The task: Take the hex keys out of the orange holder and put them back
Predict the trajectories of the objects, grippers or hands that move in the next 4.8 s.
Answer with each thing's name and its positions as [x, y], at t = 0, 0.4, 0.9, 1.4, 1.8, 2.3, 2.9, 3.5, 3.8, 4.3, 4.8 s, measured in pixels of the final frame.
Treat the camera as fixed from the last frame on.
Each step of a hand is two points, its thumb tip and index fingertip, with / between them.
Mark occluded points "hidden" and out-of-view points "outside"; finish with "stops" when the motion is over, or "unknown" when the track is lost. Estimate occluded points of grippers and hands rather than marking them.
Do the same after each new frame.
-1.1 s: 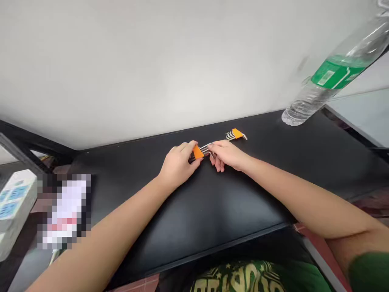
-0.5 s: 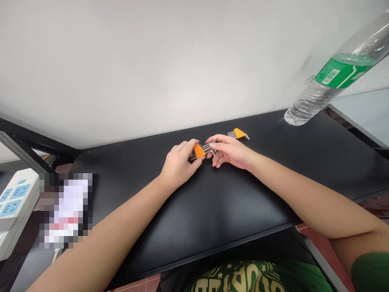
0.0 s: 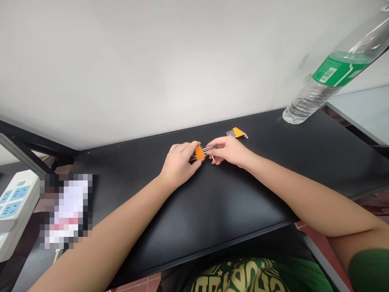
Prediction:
orange hex key holder: [199, 152] [199, 152] [194, 150] [194, 150] [194, 150] [197, 152] [206, 158] [205, 159] [195, 150] stops
left hand: [200, 157]/[201, 146] [199, 158]/[200, 147] [196, 156]/[194, 145] [196, 156]/[194, 145] [196, 156]/[195, 145] [199, 158]/[198, 146] [208, 164]/[207, 150] [207, 165]/[206, 151] [197, 155]/[194, 143] stops
right hand: [206, 153]/[204, 150] [209, 154]/[203, 147] [218, 145]/[214, 149] [221, 143]/[220, 145] [223, 142]/[222, 148] [216, 156]/[212, 155] [205, 153]/[209, 157] [209, 153]/[213, 156] [219, 140]/[223, 145] [223, 146]/[228, 150] [223, 144]/[231, 148]

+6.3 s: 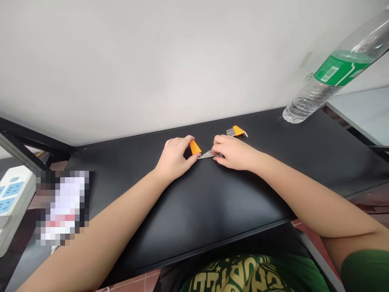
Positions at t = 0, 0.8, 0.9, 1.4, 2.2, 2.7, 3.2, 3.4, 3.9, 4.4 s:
orange hex key holder: [195, 148] [194, 147] [194, 146] [195, 148] [196, 150] [195, 149] [198, 152] [197, 151] [197, 154] [201, 158]
largest silver hex key: [207, 157] [208, 151] [208, 149] [208, 150] [199, 157] [196, 155] [198, 158] [197, 157] [198, 159] hidden
large silver hex key: [210, 152] [210, 152] [210, 152] [210, 152] [210, 155] [212, 148] [210, 153] [209, 152] [208, 154] [202, 162]
left hand: [197, 154]/[195, 141] [196, 153]/[194, 139] [196, 152]/[193, 139] [197, 153]/[196, 141] [198, 155]/[197, 143] [198, 155]/[196, 142] [199, 157]/[199, 144] [199, 157]/[198, 144] [201, 160]/[201, 147] [203, 162]/[205, 153]
right hand: [216, 155]/[217, 158] [218, 150]/[216, 155] [218, 149]/[217, 154] [220, 149]/[217, 155] [218, 156]/[218, 158] [223, 152]/[222, 153] [219, 152]/[217, 157] [219, 152]/[216, 156] [219, 151]/[214, 156] [202, 161]/[208, 157]

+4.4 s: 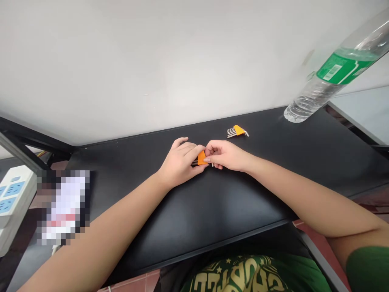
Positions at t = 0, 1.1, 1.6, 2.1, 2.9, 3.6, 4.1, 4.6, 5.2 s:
medium silver hex key: hidden hidden hidden [213, 156] [210, 152] [212, 159] [203, 160] hidden hidden
left hand: [204, 161]/[206, 153] [201, 158]/[198, 155] [203, 161]/[202, 153] [199, 156]/[196, 152] [200, 157]/[198, 152] [203, 162]/[203, 155] [203, 161]/[200, 157] [203, 162]/[201, 158] [199, 160]/[195, 156]
right hand: [204, 161]/[209, 157] [204, 158]/[215, 165] [200, 155]/[216, 166] [220, 150]/[221, 154] [223, 156]/[222, 157] [219, 160]/[221, 160] [206, 159]/[216, 165] [207, 160]/[222, 165] [225, 154]/[226, 157]

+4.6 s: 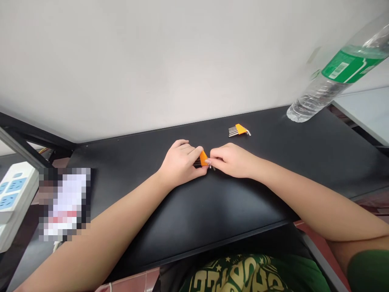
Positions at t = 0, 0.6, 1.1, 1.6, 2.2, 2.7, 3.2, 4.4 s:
thin silver hex key: hidden hidden hidden hidden hidden hidden [220, 150] [212, 153]
left hand: [204, 161]/[202, 157] [200, 158]/[196, 155] [202, 159]/[201, 148] [205, 161]/[203, 150] [205, 162]/[201, 157] [203, 161]/[202, 155] stops
right hand: [209, 159]/[223, 164] [226, 153]/[228, 156] [222, 158]/[223, 158] [220, 156]/[222, 160] [213, 157]/[212, 152] [214, 150]/[222, 152] [229, 151]/[231, 155] [222, 155]/[221, 158]

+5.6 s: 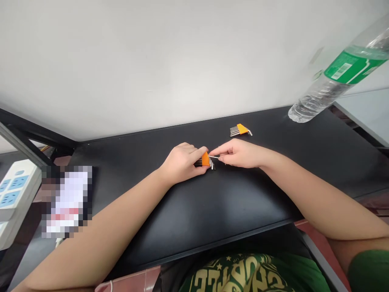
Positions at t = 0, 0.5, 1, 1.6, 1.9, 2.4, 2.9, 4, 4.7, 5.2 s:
small silver hex key: hidden hidden hidden [222, 151] [224, 152] [223, 151] [220, 148] [214, 154] stops
left hand: [206, 162]/[207, 155] [206, 161]/[205, 155] [207, 163]/[207, 157] [205, 160]/[209, 147] [205, 160]/[209, 147] [206, 160]/[209, 147] [205, 159]/[208, 147] [207, 162]/[210, 150] [208, 164]/[215, 154] [207, 162]/[211, 150]
right hand: [224, 162]/[209, 162] [205, 153]/[213, 153] [205, 157]/[212, 155] [229, 152]/[231, 152] [231, 155]/[233, 155] [230, 154]/[232, 156] [224, 150]/[216, 148] [216, 156]/[218, 164] [210, 157]/[216, 157] [213, 161]/[218, 155]

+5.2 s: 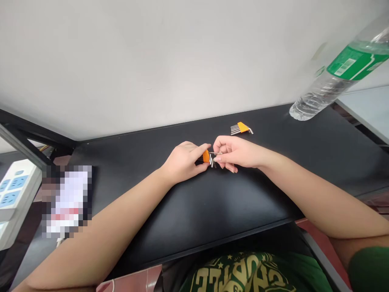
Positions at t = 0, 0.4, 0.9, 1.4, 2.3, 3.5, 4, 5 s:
orange hex key holder: [206, 157] [203, 152] [206, 157] [203, 154] [204, 154] [199, 148] [202, 151] [203, 153]
smallest silver hex key: hidden hidden hidden hidden hidden [213, 160] [213, 147] [210, 150]
left hand: [206, 161]/[211, 148] [203, 156]/[207, 144] [206, 159]/[212, 150] [204, 157]/[207, 146] [204, 158]/[208, 146] [200, 152]/[201, 140] [202, 154]/[204, 144] [204, 156]/[206, 142]
right hand: [213, 160]/[218, 154] [213, 150]/[220, 155] [207, 159]/[218, 170] [222, 149]/[222, 144] [229, 149]/[229, 150] [218, 164]/[199, 147] [216, 150]/[210, 147] [214, 150]/[213, 155]

